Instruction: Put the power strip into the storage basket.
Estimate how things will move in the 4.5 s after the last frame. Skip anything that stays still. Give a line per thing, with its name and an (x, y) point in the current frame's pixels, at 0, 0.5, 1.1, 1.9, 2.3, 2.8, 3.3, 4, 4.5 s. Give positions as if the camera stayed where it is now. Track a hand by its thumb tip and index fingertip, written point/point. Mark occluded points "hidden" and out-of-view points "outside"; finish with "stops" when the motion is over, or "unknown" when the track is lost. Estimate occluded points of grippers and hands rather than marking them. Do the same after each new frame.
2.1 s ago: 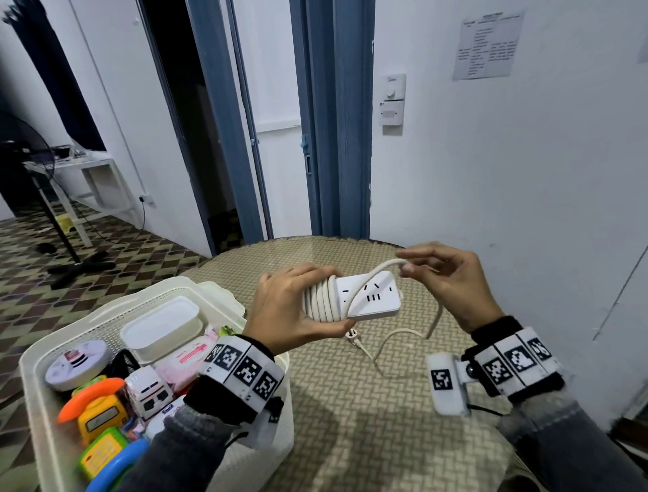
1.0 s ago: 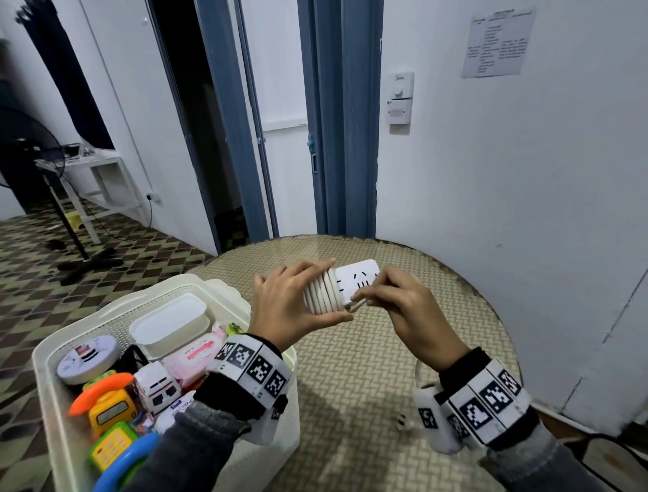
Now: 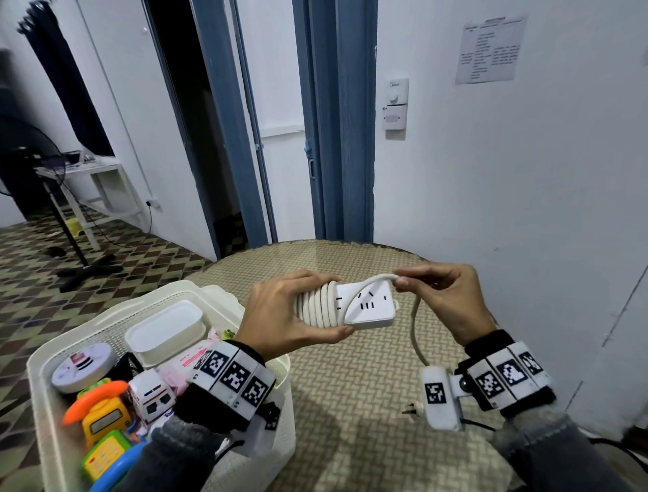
white power strip with cord: (342, 305) (344, 286) (342, 292) (365, 324) (354, 324) (353, 302) (345, 316) (356, 317) (342, 316)
left hand: (354, 329)/(342, 280) (358, 311)/(341, 252) (356, 322)/(340, 260) (382, 358)/(361, 295) (372, 356)/(355, 295) (372, 335)/(352, 268) (365, 349)/(346, 286) (376, 353)/(359, 288) (362, 350)/(345, 286)
right hand: (397, 284)/(395, 270) (349, 339)/(345, 309) (373, 307)/(369, 301) (377, 329)/(385, 298) (412, 297)/(413, 289) (368, 350)/(367, 319) (371, 318)/(376, 312) (369, 324)/(375, 284) (356, 319)/(363, 288)

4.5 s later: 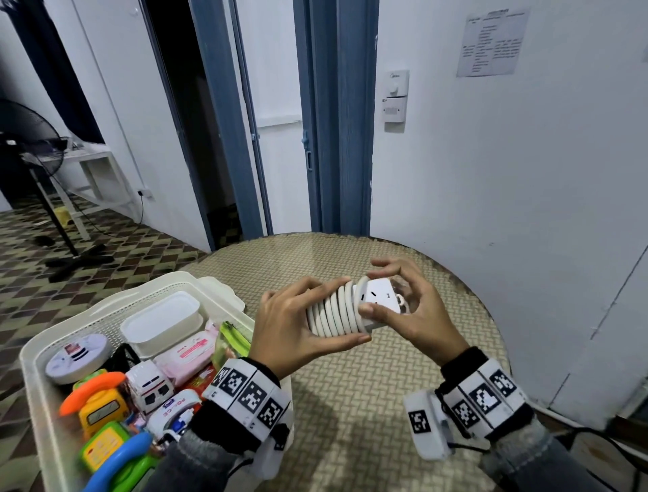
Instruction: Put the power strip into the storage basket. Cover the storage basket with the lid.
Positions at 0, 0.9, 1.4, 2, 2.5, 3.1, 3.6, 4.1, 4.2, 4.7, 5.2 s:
white power strip with cord: (346, 307) (227, 318) (188, 323) (219, 382) (221, 390) (224, 393) (209, 379) stops
left hand: (367, 341)/(349, 278) (200, 305)/(211, 269) (90, 352)/(92, 341) (79, 438)/(56, 389) (85, 434)/(64, 389) (99, 424)/(56, 389) outside outside outside outside outside
right hand: (361, 311)/(367, 280) (234, 283)/(266, 266) (163, 295)/(179, 263) (180, 383)/(182, 346) (194, 384)/(191, 361) (193, 373)/(195, 361) outside outside outside outside (25, 384)/(45, 368)

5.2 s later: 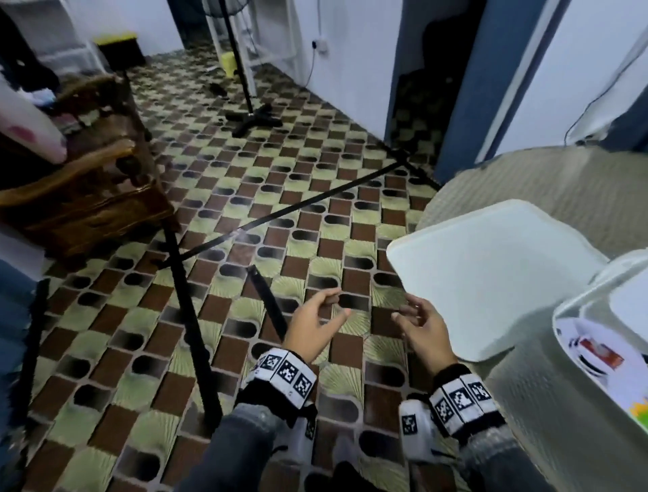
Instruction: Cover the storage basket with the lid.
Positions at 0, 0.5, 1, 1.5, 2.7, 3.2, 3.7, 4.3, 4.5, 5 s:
white plastic basket lid: (491, 274) (491, 274) (480, 276) (453, 258) (476, 195) outside outside outside outside outside
white perforated storage basket: (587, 380) (587, 380) (587, 380) (587, 380) (587, 380) (587, 380) (587, 380) (597, 469) (594, 463) (593, 471)
left hand: (350, 303)/(345, 284) (405, 234)/(403, 216) (391, 267)/(388, 236) (389, 259)/(385, 228) (351, 169)/(362, 140) (498, 207)/(527, 180) (591, 262)/(619, 228) (581, 284)/(592, 269) (577, 287)/(577, 282) (584, 282)/(571, 283)
right hand: (397, 313)/(406, 296) (452, 266)/(468, 257) (452, 329)/(486, 323) (395, 288)/(442, 291) (640, 272)/outside unknown

